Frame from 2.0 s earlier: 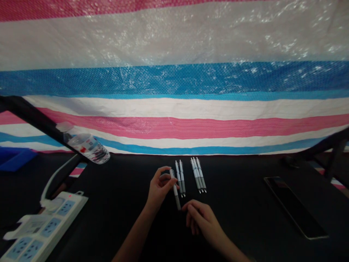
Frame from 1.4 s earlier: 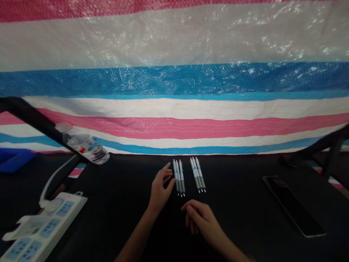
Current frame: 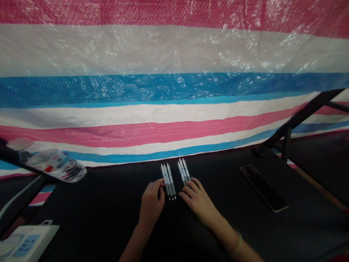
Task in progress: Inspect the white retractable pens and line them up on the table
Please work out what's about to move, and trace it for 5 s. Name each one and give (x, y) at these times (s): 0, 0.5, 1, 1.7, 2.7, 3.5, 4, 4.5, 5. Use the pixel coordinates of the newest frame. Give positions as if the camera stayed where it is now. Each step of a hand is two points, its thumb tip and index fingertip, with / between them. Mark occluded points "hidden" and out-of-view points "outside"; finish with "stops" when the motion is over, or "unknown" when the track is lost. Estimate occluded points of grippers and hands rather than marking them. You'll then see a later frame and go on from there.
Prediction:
white retractable pen with grey grip: (183, 177) (190, 187) (172, 192) (169, 200) (171, 200) (166, 202) (167, 202) (166, 202) (158, 196)
left hand: (161, 188)/(167, 181) (161, 187)/(167, 180) (166, 184)/(167, 182) (167, 189)/(168, 187) (168, 189)/(169, 189) (164, 186)/(165, 185) (164, 186)/(165, 184) (163, 185)/(164, 184) (150, 178)/(151, 176)
right hand: (183, 197)/(179, 195) (195, 194)/(191, 193) (183, 202)/(188, 204) (176, 217)/(176, 232) (175, 217)/(179, 227) (174, 215)/(171, 222) (174, 216)/(172, 221) (174, 221)/(173, 225) (174, 243)/(176, 232)

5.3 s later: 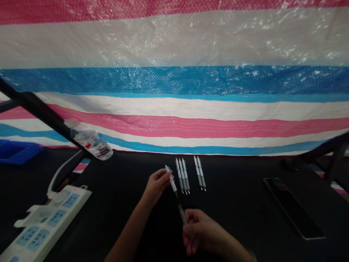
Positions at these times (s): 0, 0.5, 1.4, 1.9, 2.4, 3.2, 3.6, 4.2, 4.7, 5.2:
white retractable pen with grey grip: (176, 191) (180, 195) (179, 193) (181, 195) (183, 191) (179, 190) (177, 188) (175, 182) (177, 174) (180, 175)
left hand: (171, 174)/(172, 173) (179, 183)/(179, 183) (177, 180)/(177, 180) (178, 182)/(179, 181) (180, 180)/(181, 180) (181, 181)/(176, 169) (178, 178)/(172, 166) (174, 173)/(168, 162) (177, 179)/(182, 173) (175, 181)/(185, 178)
right hand: (182, 229)/(184, 223) (184, 213)/(184, 220) (186, 205)/(182, 213) (181, 212)/(184, 218) (187, 204)/(182, 216) (185, 206)/(179, 208) (185, 208)/(180, 210) (182, 212)/(183, 220) (183, 209)/(184, 218) (208, 193)/(195, 181)

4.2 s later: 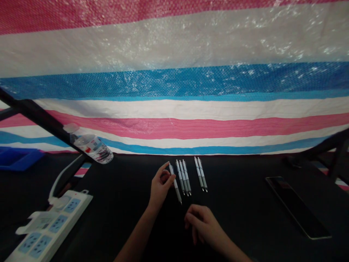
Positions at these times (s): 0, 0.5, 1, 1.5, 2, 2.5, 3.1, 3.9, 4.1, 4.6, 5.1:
white retractable pen with grey grip: (176, 184) (178, 175) stops
white retractable pen with grey grip: (199, 174) (199, 174) (199, 174) (197, 175) (200, 178) (210, 185) (181, 192) (182, 192) (180, 192) (183, 201) (182, 196)
left hand: (175, 175)/(169, 163) (177, 181)/(183, 175) (176, 183)/(186, 180) (176, 183)/(186, 180) (176, 182)/(185, 179) (178, 179)/(180, 175) (175, 178)/(178, 174) (178, 181)/(179, 179) (175, 179)/(177, 177) (179, 186)/(181, 184) (179, 182)/(180, 180)
right hand: (183, 214)/(185, 222) (185, 211)/(186, 221) (209, 194)/(196, 182) (200, 194)/(194, 192) (199, 198)/(194, 197) (215, 196)/(217, 198) (190, 205)/(179, 207) (189, 207)/(184, 221) (187, 207)/(181, 211) (189, 211)/(178, 224) (187, 206)/(180, 218)

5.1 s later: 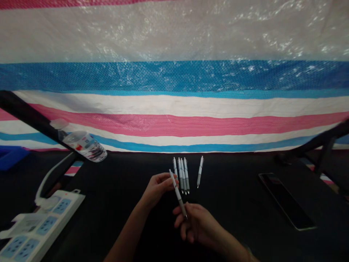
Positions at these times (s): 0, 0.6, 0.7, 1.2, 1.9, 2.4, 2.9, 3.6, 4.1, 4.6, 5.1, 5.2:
white retractable pen with grey grip: (178, 194) (176, 194) (175, 194) (176, 194) (172, 189) (174, 193) (176, 198) (176, 194) (175, 194) (176, 195) (176, 190) (174, 189)
left hand: (175, 180)/(176, 178) (172, 179)/(174, 176) (172, 179)/(174, 176) (173, 179)/(174, 176) (165, 170)/(166, 168) (168, 175)/(169, 173) (173, 184)/(175, 182) (172, 182)/(172, 179) (172, 182)/(173, 180) (171, 183)/(172, 180) (172, 178)/(172, 170) (172, 176)/(170, 165)
right hand: (183, 204)/(176, 215) (182, 208)/(177, 218) (182, 208)/(177, 216) (183, 208)/(176, 213) (181, 229)/(182, 222) (181, 226)/(183, 220) (181, 213)/(180, 222) (180, 211)/(181, 218) (183, 205)/(178, 216) (185, 207)/(181, 220) (185, 202)/(177, 212) (185, 203)/(176, 208)

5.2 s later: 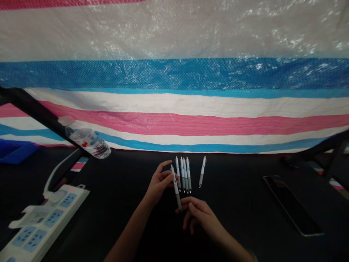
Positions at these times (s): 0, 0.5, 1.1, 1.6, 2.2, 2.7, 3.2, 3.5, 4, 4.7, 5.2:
white retractable pen with grey grip: (176, 188) (176, 189) (175, 186) (174, 185) (173, 177) (178, 177) stops
white retractable pen with grey grip: (202, 172) (202, 172) (202, 172) (202, 172) (202, 172) (202, 172) (202, 175) (206, 181) (182, 187) (178, 195) (176, 197)
left hand: (175, 175)/(172, 164) (175, 175)/(172, 167) (173, 173)/(169, 165) (171, 171)/(168, 165) (171, 171)/(168, 162) (173, 175)/(173, 168) (178, 180)/(180, 175) (173, 177)/(175, 173) (175, 180)/(176, 177) (177, 183)/(174, 186) (176, 178)/(174, 184)
right hand: (187, 202)/(178, 207) (185, 204)/(178, 207) (184, 206)/(179, 207) (184, 207)/(179, 208) (184, 207)/(179, 210) (200, 195)/(192, 189) (202, 191)/(195, 187) (208, 189)/(202, 184) (195, 196)/(196, 199) (184, 210)/(180, 224) (183, 207)/(177, 217)

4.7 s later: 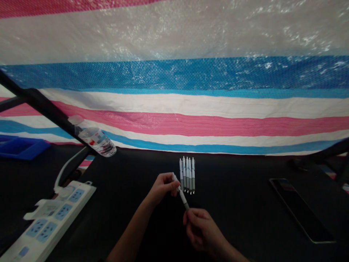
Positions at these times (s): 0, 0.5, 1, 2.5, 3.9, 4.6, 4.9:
white retractable pen with grey grip: (182, 194) (180, 196) (181, 195) (172, 185) (180, 192) stops
left hand: (180, 182)/(178, 186) (179, 178)/(178, 184) (180, 179)/(179, 184) (165, 166)/(165, 171) (178, 179)/(176, 182) stops
right hand: (187, 210)/(183, 223) (187, 207)/(181, 216) (185, 210)/(180, 216) (185, 227)/(189, 220) (184, 214)/(187, 214) (184, 211)/(186, 215) (190, 205)/(188, 221)

